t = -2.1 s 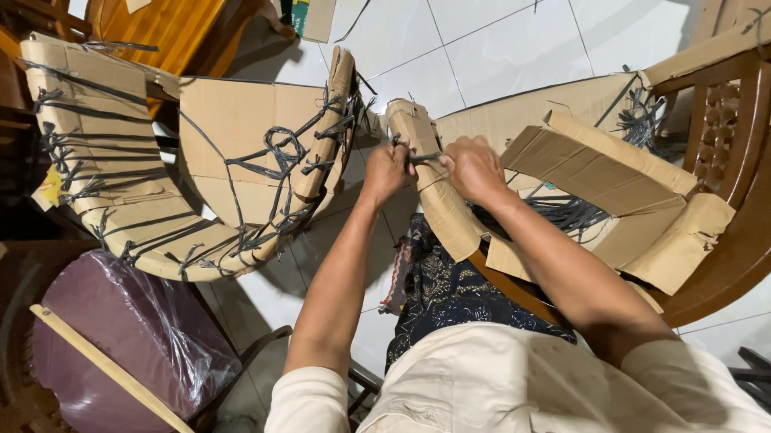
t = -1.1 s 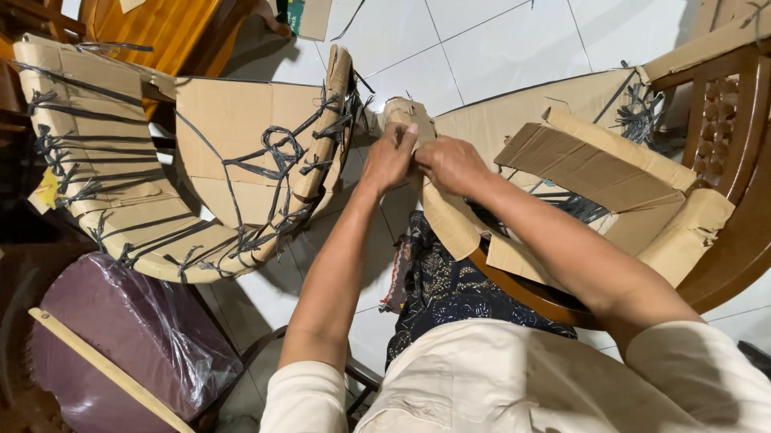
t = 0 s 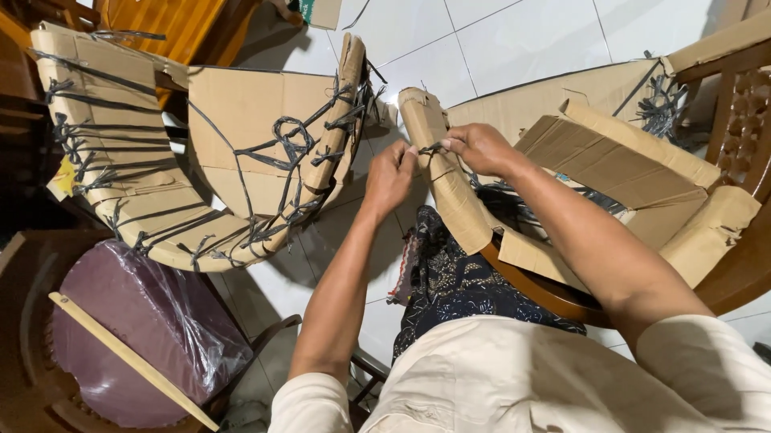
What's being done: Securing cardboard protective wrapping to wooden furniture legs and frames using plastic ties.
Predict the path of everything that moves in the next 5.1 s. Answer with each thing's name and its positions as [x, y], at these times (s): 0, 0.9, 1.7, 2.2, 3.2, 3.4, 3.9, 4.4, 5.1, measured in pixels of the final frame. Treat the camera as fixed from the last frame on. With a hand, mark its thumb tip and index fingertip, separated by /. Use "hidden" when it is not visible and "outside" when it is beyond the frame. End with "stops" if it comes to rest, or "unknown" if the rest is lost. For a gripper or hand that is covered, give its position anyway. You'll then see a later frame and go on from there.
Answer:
black plastic tie: [430, 149] [440, 150] [427, 153] [426, 153] [424, 152] [425, 154] [448, 147] stops
left hand: [413, 151]/[415, 166] [422, 160]/[419, 144] [386, 141]/[402, 145] [391, 167]/[398, 167] [350, 141]/[364, 147] [385, 166]/[402, 175] [440, 138]/[445, 139] [440, 157]/[439, 158] [446, 145]/[441, 144]
right hand: [444, 147]/[444, 154] [452, 150]/[451, 166] [458, 154]/[454, 164] [457, 150]/[452, 163] [454, 154]/[452, 160] [451, 157]/[448, 164] [456, 166]/[450, 170] [455, 134]/[455, 140] [449, 155]/[446, 159]

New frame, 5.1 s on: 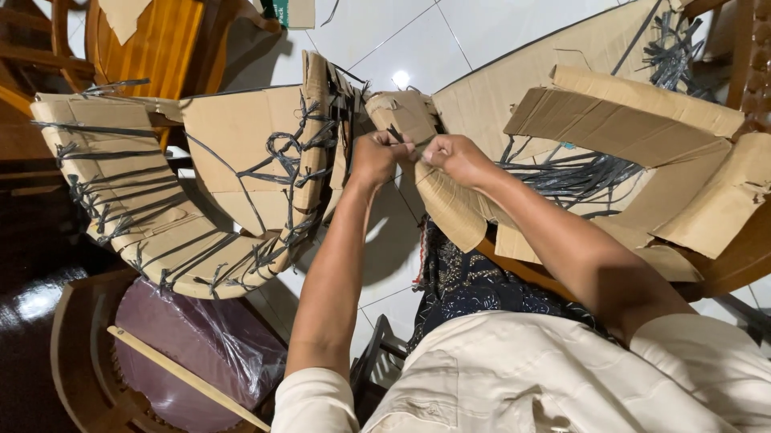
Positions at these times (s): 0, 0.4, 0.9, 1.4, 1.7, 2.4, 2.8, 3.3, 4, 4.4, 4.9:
black plastic tie: [416, 147] [422, 146] [414, 148] [409, 142] [405, 150] [405, 134] stops
cardboard piece with torn flap: [701, 195] [701, 195] [701, 195] [701, 195] [701, 195] [701, 195] [701, 195] [701, 195] [720, 193] [739, 235] [742, 258]
wide creased cardboard sheet: [520, 242] [520, 242] [520, 242] [520, 242] [520, 242] [520, 242] [561, 269] [555, 281] [560, 274] [602, 315] [568, 300]
left hand: [418, 149]/[414, 148] [405, 148]/[407, 146] [402, 144]/[400, 142] [404, 145]/[401, 142] [399, 150]/[394, 152] [404, 214]/[393, 206] [466, 260]/[458, 261] [515, 260]/[529, 251] [516, 278]/[543, 257] [598, 325]/[584, 270] [711, 315]/[670, 262]
right hand: [423, 158]/[422, 162] [425, 160]/[417, 165] [432, 138]/[422, 141] [416, 144]/[404, 144] [413, 148]/[411, 146] [482, 171]/[479, 155] [544, 293]/[558, 249] [541, 289]/[542, 274] [734, 255]/[748, 233] [743, 300]/[755, 291] [724, 320]/[733, 309]

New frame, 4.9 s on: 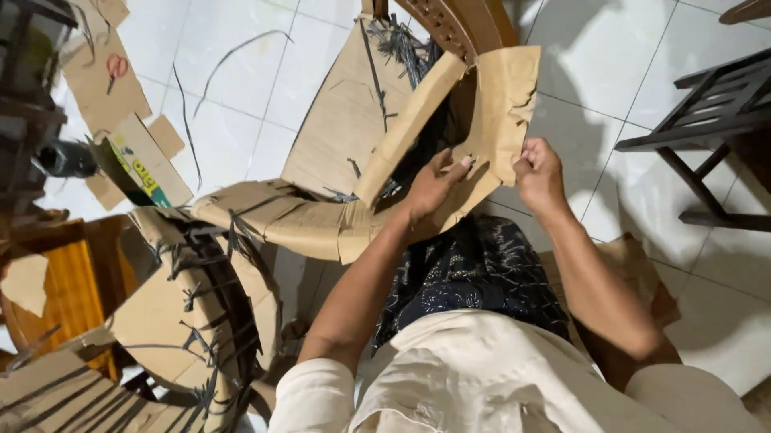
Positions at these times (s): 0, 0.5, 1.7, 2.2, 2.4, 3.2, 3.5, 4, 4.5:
wide creased cardboard sheet: [367, 229] [410, 214] [415, 214] [412, 221] [409, 221] [411, 217] [406, 215] [400, 219] [412, 211]
left hand: [473, 163]/[449, 153] [503, 188]/[483, 148] [492, 181]/[476, 156] [490, 180]/[474, 156] [491, 182]/[472, 157] [497, 182]/[474, 157] [498, 181]/[473, 158] [495, 197]/[468, 167] [560, 54]/[513, 17]
right hand: [517, 159]/[516, 148] [519, 154]/[516, 145] [754, 185]/[744, 183] [756, 180]/[737, 181] [755, 179]/[745, 179] [681, 122]/[668, 122] outside outside outside

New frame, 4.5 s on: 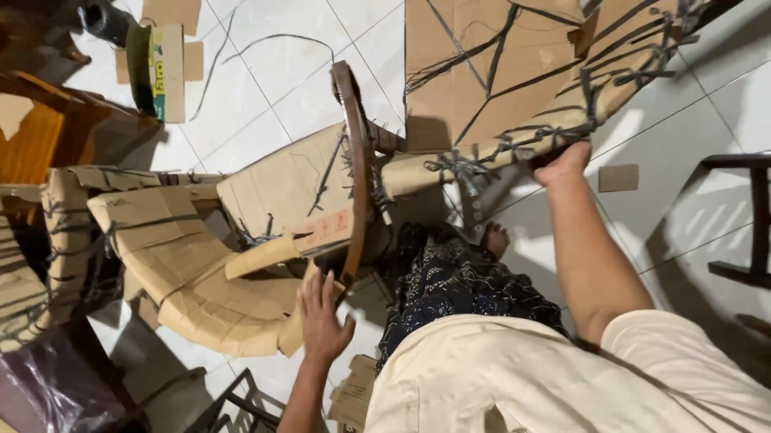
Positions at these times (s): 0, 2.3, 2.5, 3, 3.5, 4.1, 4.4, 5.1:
long folded cardboard strip: [289, 247] [289, 247] [289, 244] [290, 241] [345, 136] [373, 135] [370, 127] [362, 134]
cardboard-wrapped chair with ties: [530, 84] [561, 98] stops
left hand: [350, 314]/[330, 272] [274, 263]/[267, 269] [257, 238]/[262, 269] [298, 237]/[271, 249] [336, 240]/[320, 211] [366, 223]/[343, 200] [375, 216]/[350, 195] [354, 205]/[346, 194]
right hand: [571, 126]/[547, 110] [607, 130]/[611, 113] [438, 183]/[432, 171] [333, 241]/[323, 233] [319, 183]/[324, 174] [368, 177]/[375, 182] [368, 151]/[385, 120] [351, 132]/[345, 88]

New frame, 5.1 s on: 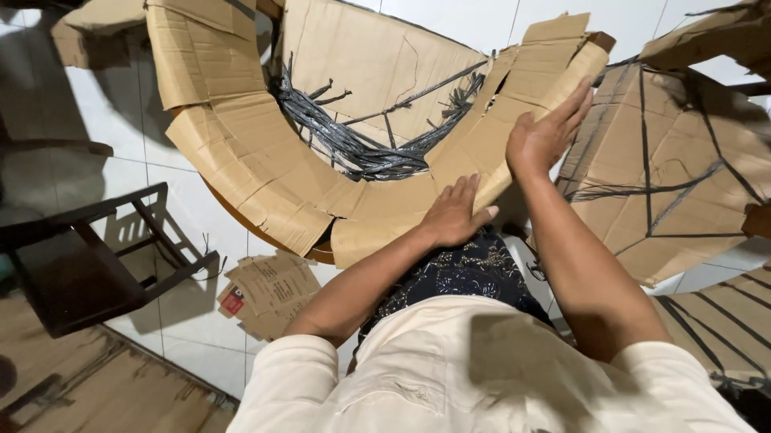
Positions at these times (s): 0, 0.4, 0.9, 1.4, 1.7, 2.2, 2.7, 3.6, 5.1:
black plastic tie: hidden hidden hidden [384, 133] [383, 107] [416, 133] [410, 115] [440, 125] [564, 151]
long folded cardboard strip: [524, 114] [520, 107] [526, 103] [523, 119] [521, 118] [530, 118] [529, 126] [540, 132] [507, 135]
left hand: [498, 208]/[477, 173] [382, 149]/[385, 150] [372, 156]/[387, 144] [360, 144]/[367, 135] [385, 139]/[391, 121] [438, 150]/[429, 151] [416, 132]/[420, 147] [456, 130]/[449, 144] [458, 125]/[450, 144]
right hand: [535, 118]/[593, 82] [537, 119]/[592, 80] [533, 108]/[589, 67] [536, 114]/[594, 75] [533, 115]/[599, 82] [527, 122]/[591, 96] [516, 148]/[596, 127] [500, 164]/[566, 148] [662, 168]/[644, 184]

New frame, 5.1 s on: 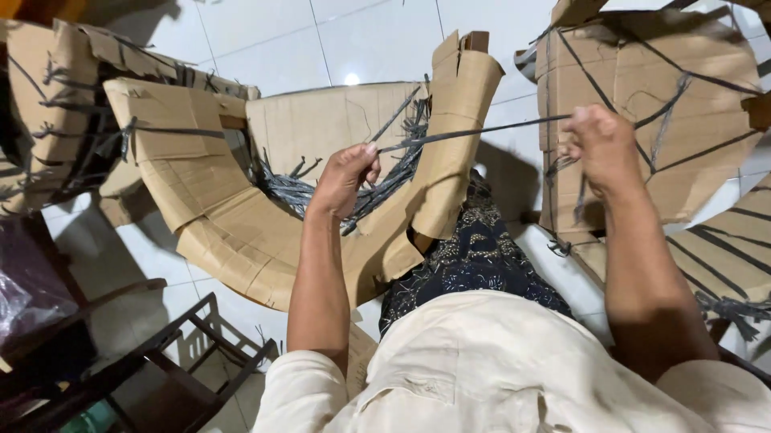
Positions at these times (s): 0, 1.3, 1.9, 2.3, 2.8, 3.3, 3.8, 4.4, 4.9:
black plastic tie: [476, 131] [515, 177] [533, 200] [490, 175] [460, 148] [430, 120] [516, 100] [516, 97] [478, 79]
left hand: [376, 149]/[376, 166] [458, 136]/[458, 136] [466, 137]/[459, 154] [445, 150]/[441, 165] [439, 123]/[435, 126] [424, 110]/[430, 117] [434, 71]/[443, 78] [499, 89]/[497, 91] [485, 86]/[471, 117]
right hand: [573, 108]/[569, 128] [537, 197]/[524, 197] [552, 205]/[543, 202] [513, 171]/[507, 171] [435, 130]/[433, 131] [466, 152]/[466, 151] [539, 115]/[533, 131] [536, 109]/[535, 116] [522, 63]/[508, 52]

